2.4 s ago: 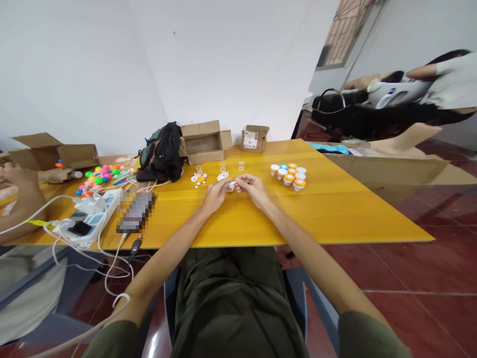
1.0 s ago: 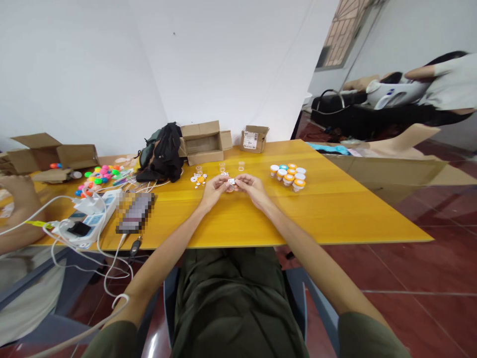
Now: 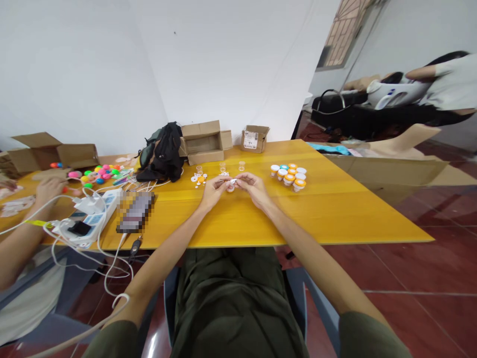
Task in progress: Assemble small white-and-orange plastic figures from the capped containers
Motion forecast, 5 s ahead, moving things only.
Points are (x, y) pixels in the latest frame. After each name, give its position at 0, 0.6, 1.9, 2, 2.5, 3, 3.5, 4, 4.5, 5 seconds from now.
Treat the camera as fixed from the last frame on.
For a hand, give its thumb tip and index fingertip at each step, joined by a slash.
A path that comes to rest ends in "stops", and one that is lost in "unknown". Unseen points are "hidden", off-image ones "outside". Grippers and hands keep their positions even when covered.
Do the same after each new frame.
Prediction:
left hand: (232, 182)/(233, 180) (232, 182)/(232, 181) (231, 182)/(235, 180) (231, 182)/(235, 180) (228, 181)/(234, 178) (230, 181)/(232, 179) (231, 183)/(232, 182) (233, 187)/(233, 187) (231, 189)/(234, 187) (231, 189)/(229, 190)
right hand: (234, 181)/(235, 180) (234, 181)/(234, 180) (235, 181)/(236, 180) (235, 181)/(236, 180) (234, 181)/(234, 180) (232, 182)/(228, 181) (232, 182)/(225, 181) (232, 182)/(226, 184) (231, 183)/(224, 183) (228, 185)/(225, 190)

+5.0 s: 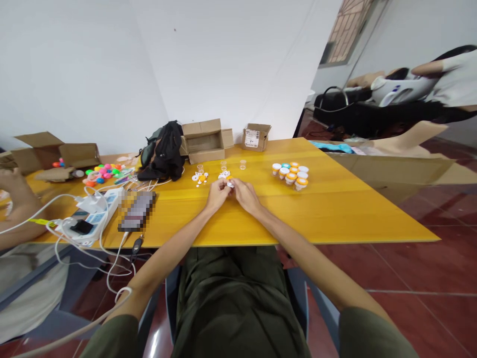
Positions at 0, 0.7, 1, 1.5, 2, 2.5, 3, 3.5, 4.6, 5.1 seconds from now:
right hand: (229, 184)/(226, 189) (232, 177)/(235, 188) (229, 179)/(234, 187) (228, 182)/(232, 186) (231, 179)/(236, 186) (231, 178)/(235, 185) (236, 184)/(233, 187) stops

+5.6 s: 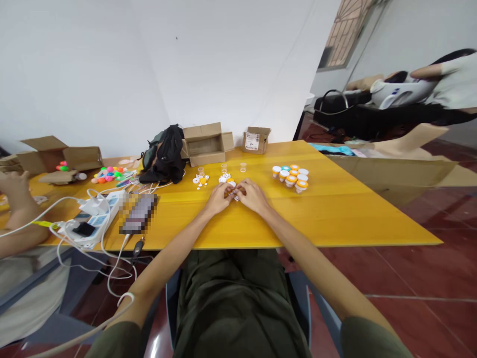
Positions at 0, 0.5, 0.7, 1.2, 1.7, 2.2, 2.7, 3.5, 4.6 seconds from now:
left hand: (230, 196)/(234, 191) (218, 191)/(229, 184) (221, 192)/(231, 188) (231, 196)/(230, 196) (235, 194)/(236, 186) (240, 197)/(240, 189) (241, 196)/(237, 189) (235, 196)/(233, 188) (231, 197)/(231, 192)
right hand: (235, 191)/(233, 192) (227, 201)/(223, 199) (233, 195)/(228, 198) (242, 180)/(237, 183) (238, 184)/(237, 187) (234, 188)/(236, 191) (234, 188)/(236, 190) (234, 188)/(238, 191) (237, 197)/(237, 198)

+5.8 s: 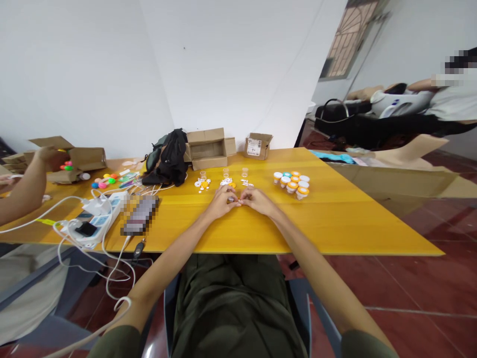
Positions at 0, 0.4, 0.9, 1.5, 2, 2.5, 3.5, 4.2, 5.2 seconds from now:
white round plastic figure cap: (230, 199) (230, 199) (230, 199) (230, 199) (232, 198) (233, 196) (238, 194) (246, 186) (248, 182)
left hand: (240, 205)/(239, 205) (239, 205)/(238, 204) (238, 205)/(237, 204) (239, 205)/(237, 205) (236, 193)/(232, 195) (235, 195)/(236, 196) (229, 200)/(236, 194) (235, 208)/(238, 201) (236, 198)/(237, 194)
right hand: (237, 202)/(239, 204) (237, 203)/(239, 204) (238, 200)/(240, 202) (244, 194)/(242, 195) (239, 195)/(236, 195) (235, 195)/(236, 197) (244, 197)/(235, 193) (243, 190)/(240, 185) (239, 195)/(236, 198)

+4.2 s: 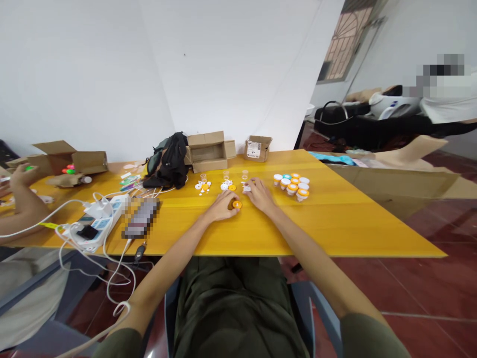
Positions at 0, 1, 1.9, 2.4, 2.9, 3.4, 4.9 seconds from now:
orange-and-white round plastic figure base: (236, 205) (236, 197) (237, 200) (236, 200) (236, 199) (233, 200) (249, 189)
left hand: (236, 210)/(239, 203) (237, 200)/(238, 196) (240, 203)/(237, 202) (237, 203)/(238, 204) (236, 201)/(237, 201) (229, 197)/(233, 195) (244, 193)/(248, 193)
right hand: (244, 192)/(240, 187) (240, 197)/(237, 200) (232, 200)/(234, 203) (233, 200)/(235, 203) (234, 196)/(237, 202) (241, 198)/(239, 199) (252, 191)/(248, 193)

